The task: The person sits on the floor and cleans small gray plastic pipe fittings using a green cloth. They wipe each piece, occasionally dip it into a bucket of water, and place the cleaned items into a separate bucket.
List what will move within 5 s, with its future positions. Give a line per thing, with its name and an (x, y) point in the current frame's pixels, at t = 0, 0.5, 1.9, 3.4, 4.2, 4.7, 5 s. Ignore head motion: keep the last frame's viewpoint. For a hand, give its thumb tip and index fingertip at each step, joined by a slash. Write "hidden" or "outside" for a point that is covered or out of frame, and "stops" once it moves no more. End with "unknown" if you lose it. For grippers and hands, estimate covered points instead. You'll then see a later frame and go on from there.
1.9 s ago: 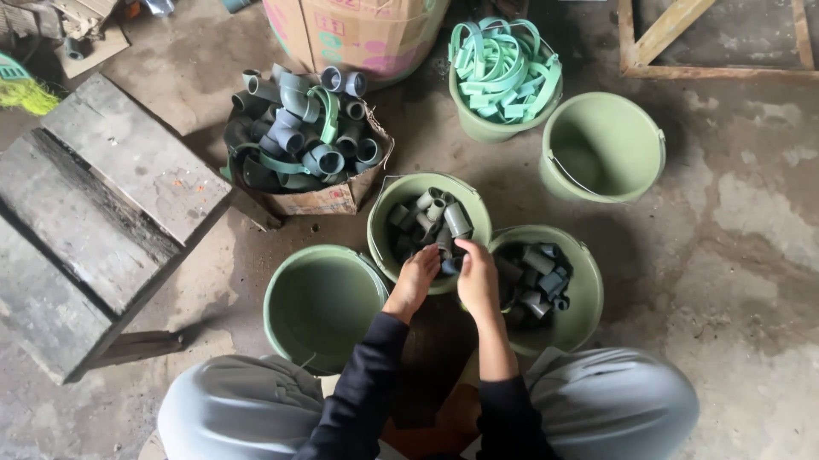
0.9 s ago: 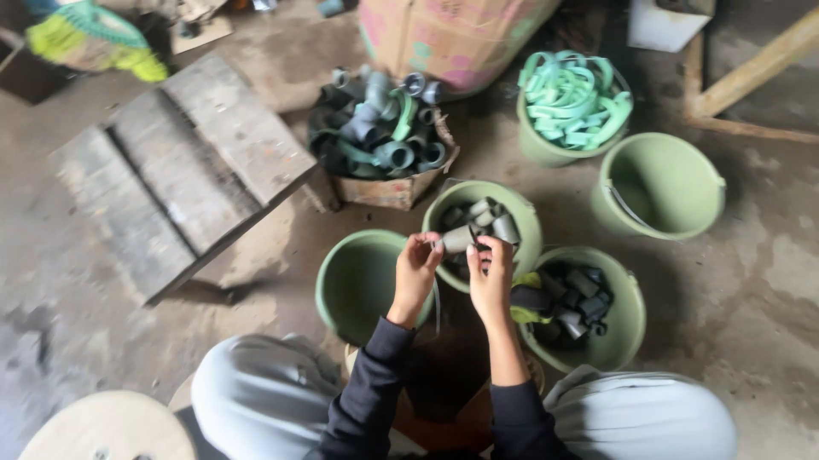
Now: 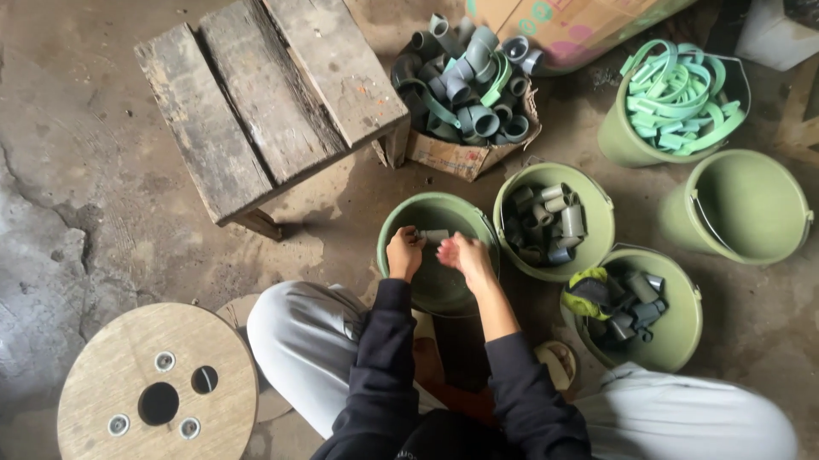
gray plastic pipe fitting: (434, 236) (442, 234) (439, 244) (429, 245) (428, 247) (426, 243) (421, 248)
right hand: (456, 233)/(443, 241) (455, 251)/(459, 260) (443, 248)/(443, 229) (439, 246)/(433, 246) (433, 254)/(428, 244) (439, 246)/(436, 239) (424, 262)/(418, 248)

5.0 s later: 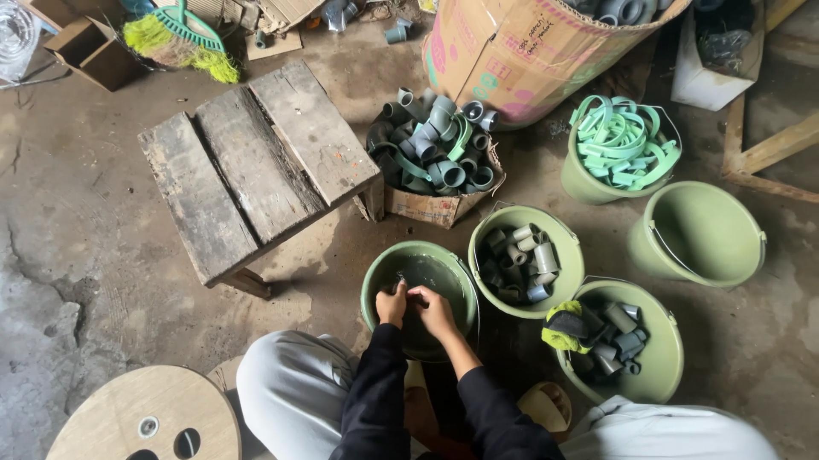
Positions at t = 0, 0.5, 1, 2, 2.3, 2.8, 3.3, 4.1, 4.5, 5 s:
gray plastic pipe fitting: (407, 291) (400, 284) (408, 287) (416, 283) (416, 290) (421, 281) (412, 285) (422, 281) (412, 283) (409, 278)
left hand: (408, 280)/(399, 287) (416, 273)/(400, 278) (425, 280)/(410, 286) (410, 270)/(401, 281) (417, 274)/(401, 281) (411, 267)/(401, 288) (414, 272)/(397, 274) (418, 274)/(416, 274) (420, 272)/(413, 280) (423, 270)/(396, 265)
right hand: (411, 304)/(404, 291) (411, 290)/(415, 281) (436, 289)/(441, 298) (413, 288)/(416, 285) (410, 289)/(418, 293) (416, 292)/(421, 289) (417, 279)/(415, 291) (435, 281)/(436, 290) (422, 282)/(424, 289) (414, 290)/(421, 296)

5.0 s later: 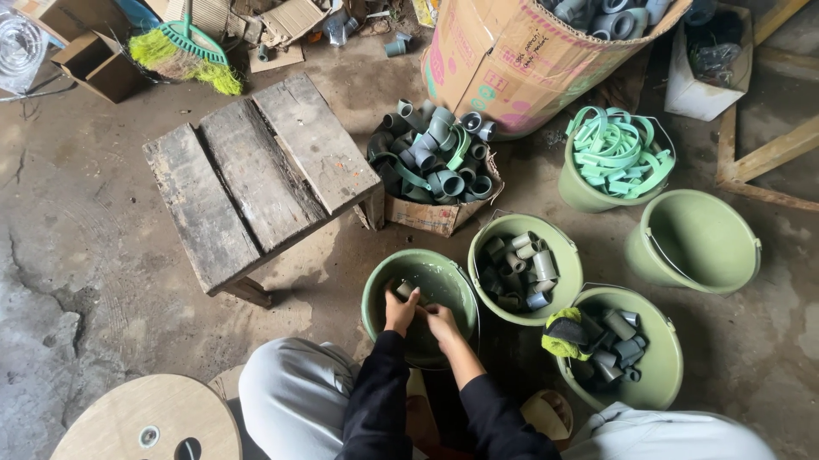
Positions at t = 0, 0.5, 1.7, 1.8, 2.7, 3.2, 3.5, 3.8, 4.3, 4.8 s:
gray plastic pipe fitting: (406, 291) (406, 296) (419, 299) (417, 302) (425, 304) (424, 300) (431, 289) (440, 275) (438, 283) (435, 290)
left hand: (420, 283)/(393, 277) (415, 305)/(408, 285) (412, 291)/(409, 308) (407, 292)/(405, 311) (409, 292)/(409, 310) (430, 303)/(419, 304) (440, 293)/(420, 277) (442, 294)/(418, 266) (428, 306)/(421, 286) (410, 312)/(417, 293)
right hand: (411, 304)/(418, 310) (413, 288)/(411, 294) (423, 299)/(430, 301) (415, 304)/(422, 304) (422, 313)/(432, 312) (424, 318)/(431, 296) (433, 298)/(441, 276) (435, 286)/(455, 257) (427, 293)/(448, 262) (424, 298)/(450, 272)

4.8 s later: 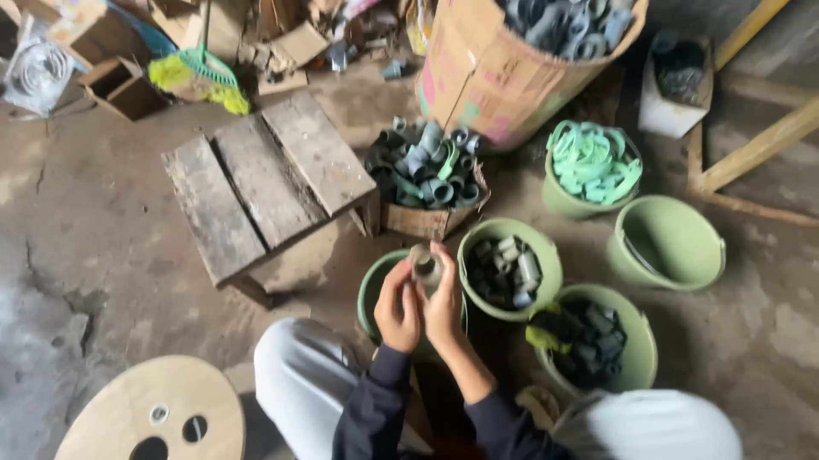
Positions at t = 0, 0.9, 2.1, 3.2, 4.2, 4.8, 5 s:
gray plastic pipe fitting: (426, 266) (419, 282) (423, 282) (517, 292) (492, 314) (496, 333) (494, 321)
green and dark gray cloth: (550, 328) (550, 328) (550, 328) (584, 307) (516, 318) (521, 325) (515, 328)
left hand: (404, 283)/(410, 266) (412, 292)/(409, 277) (441, 288)/(413, 271) (507, 278)/(503, 253) (480, 299)/(489, 302) (481, 306)/(506, 313) (475, 291)/(503, 279)
right hand: (417, 277)/(440, 250) (420, 301)/(426, 271) (444, 304)/(452, 277) (575, 321)/(590, 293) (514, 317)/(513, 307) (515, 323)/(522, 301) (507, 334)/(513, 307)

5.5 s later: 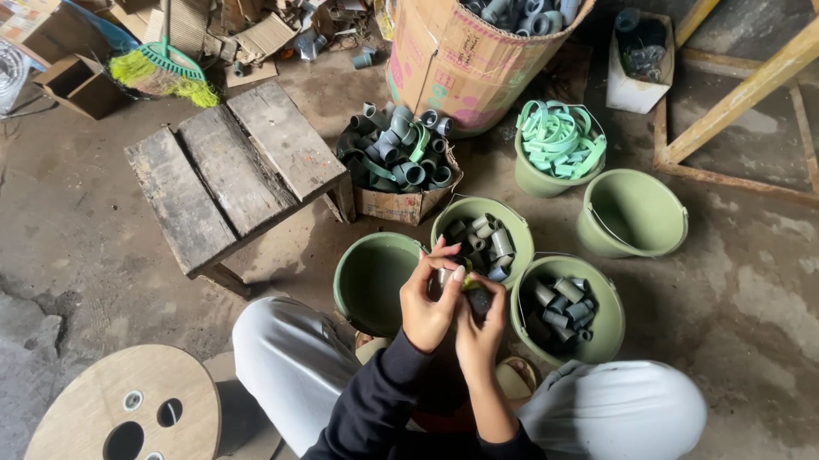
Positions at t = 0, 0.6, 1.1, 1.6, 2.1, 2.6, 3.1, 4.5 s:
gray plastic pipe fitting: (448, 281) (444, 285) (451, 305) (441, 288) (426, 296) (430, 297) (426, 297) (439, 299)
green and dark gray cloth: (475, 294) (460, 298) (477, 304) (457, 305) (451, 306) (455, 304) (450, 316) (462, 303)
left hand: (458, 271)/(456, 273) (421, 260)/(448, 261) (439, 285)/(470, 273) (423, 272)/(443, 275) (399, 270)/(430, 268) (422, 281)/(428, 294) (404, 266)/(431, 268) (416, 273)/(440, 276)
right hand: (462, 294)/(473, 279) (445, 307)/(463, 285) (469, 309)/(479, 287) (441, 311)/(452, 296) (440, 301)/(442, 283) (441, 306)/(458, 286) (437, 308)/(456, 283) (452, 303)/(453, 279)

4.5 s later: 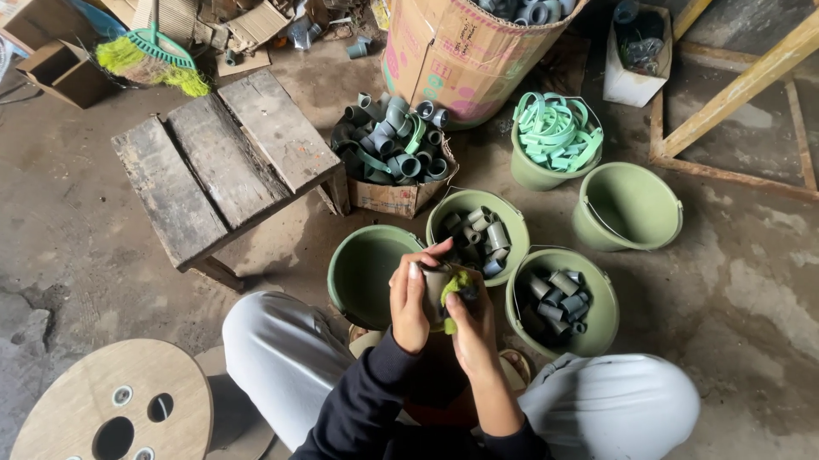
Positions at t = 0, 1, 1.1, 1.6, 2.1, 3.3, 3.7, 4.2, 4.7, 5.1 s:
gray plastic pipe fitting: (436, 291) (417, 277) (417, 276) (414, 268) (408, 266) (426, 279) (457, 277) (467, 285) stops
green and dark gray cloth: (459, 295) (446, 308) (447, 311) (454, 310) (463, 308) (460, 310) (474, 307) (478, 314) (475, 323) (483, 312)
left hand: (413, 265)/(437, 268) (401, 265)/(408, 261) (397, 260)/(404, 261) (386, 258)/(388, 264) (410, 285)/(399, 278) (431, 295)/(416, 299) (429, 296)/(429, 255) (447, 299)/(439, 260) (435, 309)/(438, 258) (449, 303)/(439, 275)
right hand: (449, 296)/(450, 271) (433, 309)/(442, 287) (435, 315)/(447, 289) (456, 309)/(458, 295) (479, 282)/(478, 287) (435, 296)/(443, 287) (456, 295)/(476, 295) (461, 303)/(484, 300) (479, 305)/(483, 287) (469, 308)/(484, 287)

